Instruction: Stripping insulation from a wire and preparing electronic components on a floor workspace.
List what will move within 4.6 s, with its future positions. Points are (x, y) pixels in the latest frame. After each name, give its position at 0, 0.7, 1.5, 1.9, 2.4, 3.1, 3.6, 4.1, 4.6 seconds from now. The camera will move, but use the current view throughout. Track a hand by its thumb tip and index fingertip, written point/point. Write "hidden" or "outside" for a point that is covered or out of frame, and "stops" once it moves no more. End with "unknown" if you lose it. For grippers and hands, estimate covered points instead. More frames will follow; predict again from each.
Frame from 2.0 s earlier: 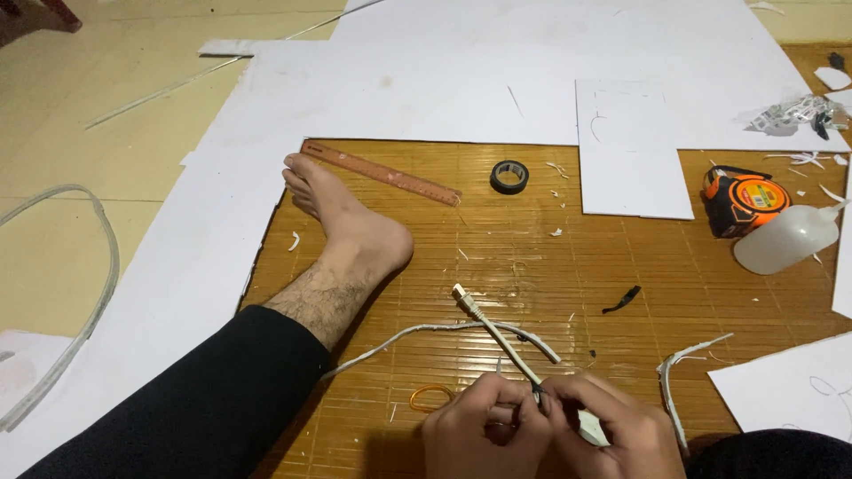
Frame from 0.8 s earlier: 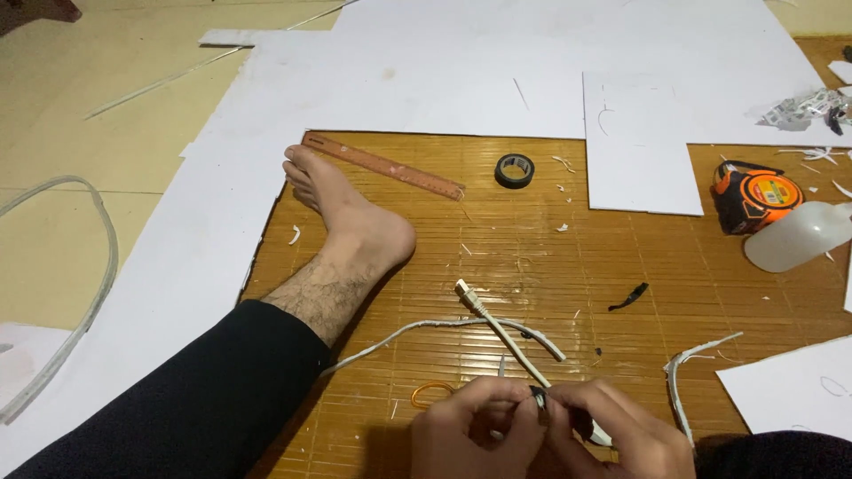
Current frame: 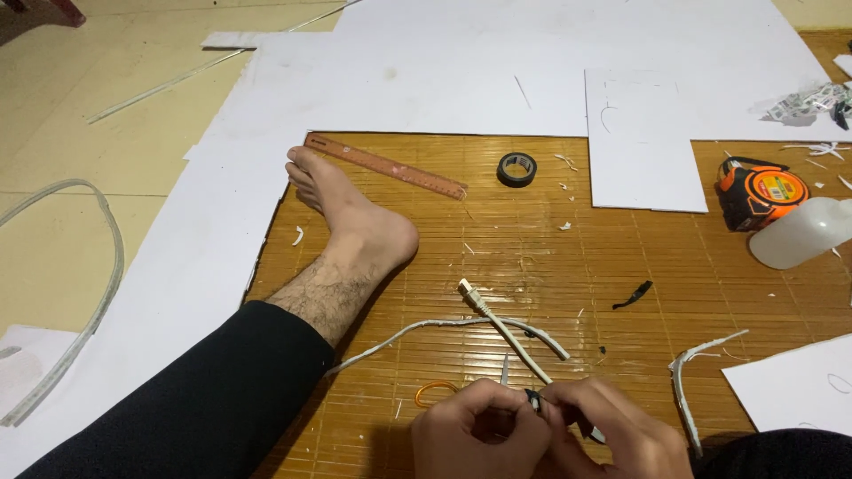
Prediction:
crumpled black tape wrapping: (534, 398) (543, 413) (553, 411) (550, 405) (552, 401) (543, 415) (543, 402) (547, 373) (548, 389)
small white electronic component with wire leads: (535, 404) (544, 417) (555, 414) (551, 407) (555, 408) (543, 419) (544, 407) (547, 376) (548, 394)
left hand: (534, 422)/(530, 423) (547, 419)/(527, 442) (548, 416)/(537, 436) (543, 408)/(533, 432) (542, 423)/(547, 417) (354, 243)/(406, 235) (366, 168)/(308, 179) (454, 283)/(432, 280) (541, 410)/(540, 420)
right hand: (548, 427)/(544, 402) (560, 441)/(551, 443) (564, 436)/(568, 447) (564, 422)/(567, 442) (565, 417)/(564, 433) (521, 422)/(559, 445) (564, 432)/(543, 402) (563, 399)/(551, 384) (555, 452)/(553, 407)

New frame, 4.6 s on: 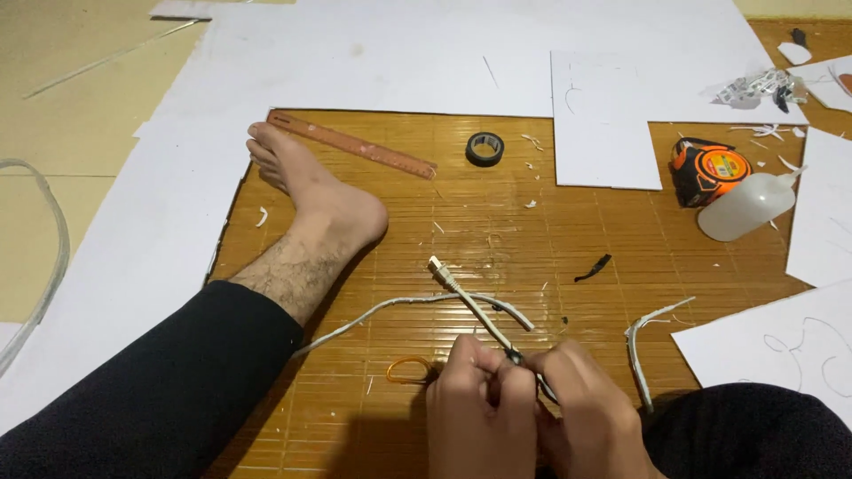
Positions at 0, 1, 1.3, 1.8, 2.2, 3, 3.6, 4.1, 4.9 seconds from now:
scissors with orange and black handles: (434, 371) (468, 399) (461, 398) (495, 387) (465, 373) (531, 360) stops
crumpled black tape wrapping: (514, 355) (548, 346) (554, 334) (579, 310) (578, 313) (559, 325) stops
small white electronic component with wire leads: (514, 361) (546, 349) (551, 336) (583, 314) (579, 316) (559, 327) stops
left hand: (508, 375)/(507, 385) (444, 347)/(428, 331) (322, 245)/(346, 224) (338, 155)/(275, 156) (312, 142)/(275, 156) (328, 147)/(276, 156) (289, 134)/(274, 158) (337, 159)/(278, 154) (334, 160)/(279, 157)
right hand: (521, 413)/(517, 371) (559, 357)/(576, 380) (567, 345)/(589, 368) (598, 326)/(579, 329) (591, 332)/(586, 320) (572, 349)/(570, 341) (566, 348)/(562, 341) (570, 347)/(565, 341) (574, 344)/(567, 342)

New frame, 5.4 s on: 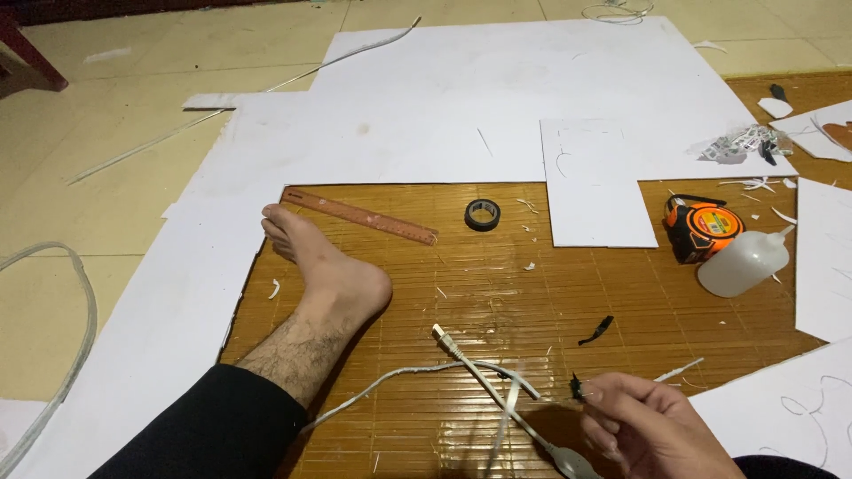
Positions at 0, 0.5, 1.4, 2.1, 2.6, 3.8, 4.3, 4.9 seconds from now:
scissors with orange and black handles: (501, 436) (467, 428) (448, 443) stops
crumpled black tape wrapping: (575, 387) (574, 391) (532, 420) (517, 425) (507, 421) hidden hidden (542, 463)
small white electronic component with wire leads: (578, 391) (577, 394) (530, 424) (518, 431) (511, 425) hidden hidden hidden
left hand: (345, 245)/(285, 230) (353, 255)/(285, 228) (353, 262)/(281, 223) (316, 224)/(287, 238) (348, 269)/(278, 209) (351, 264)/(280, 223) (321, 225)/(283, 236) (341, 238)/(281, 232)
right hand: (596, 392)/(578, 403) (593, 403)/(581, 412) (544, 442)/(533, 419) (522, 451)/(523, 428) (517, 439)/(511, 425) unknown

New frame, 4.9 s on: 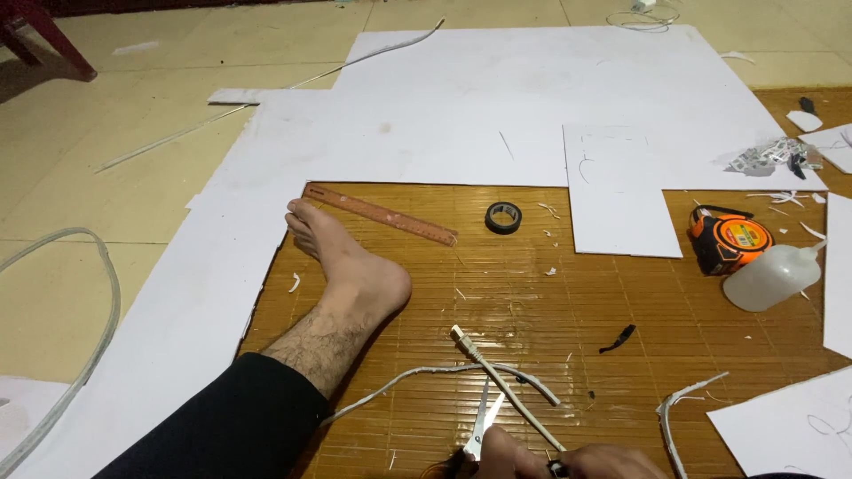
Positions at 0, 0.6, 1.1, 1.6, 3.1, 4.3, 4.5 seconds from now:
crumpled black tape wrapping: (556, 468) (554, 454) (557, 449) (563, 442) (530, 425) (541, 422) (581, 391)
small white electronic component with wire leads: hidden hidden (556, 452) (557, 446) hidden (531, 440) (521, 451)
left hand: (365, 233)/(306, 225) (350, 219)/(308, 227) (345, 215)/(304, 229) (371, 243)/(305, 220) (519, 433)/(524, 433) (513, 446)/(526, 449) (502, 451)/(521, 456)
right hand: outside/(563, 469) outside/(546, 467) (562, 460)/(563, 451) (575, 448)/(573, 435) (545, 441)/(542, 430) (560, 430)/(552, 420) (603, 393)/(598, 387)

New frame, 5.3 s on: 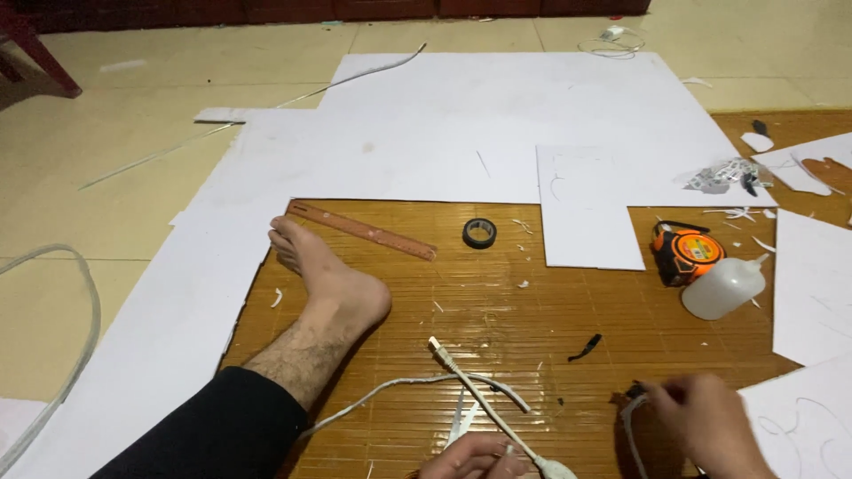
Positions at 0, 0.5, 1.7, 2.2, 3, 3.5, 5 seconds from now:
crumpled black tape wrapping: (635, 391) hidden (653, 361) stops
small white electronic component with wire leads: (510, 450) (487, 458) hidden hidden hidden hidden hidden
left hand: (511, 465)/(509, 451) (356, 291)/(291, 232) (342, 248)/(289, 251) (306, 236)/(285, 251) (346, 290)/(282, 232) (324, 243)/(285, 251) (357, 289)/(295, 241)
right hand: (647, 390)/(659, 410) (655, 386)/(668, 364) (570, 472)/(555, 458) (562, 472)/(551, 457) (582, 467)/(570, 461) (624, 477)/(613, 456) (711, 409)/(708, 398)

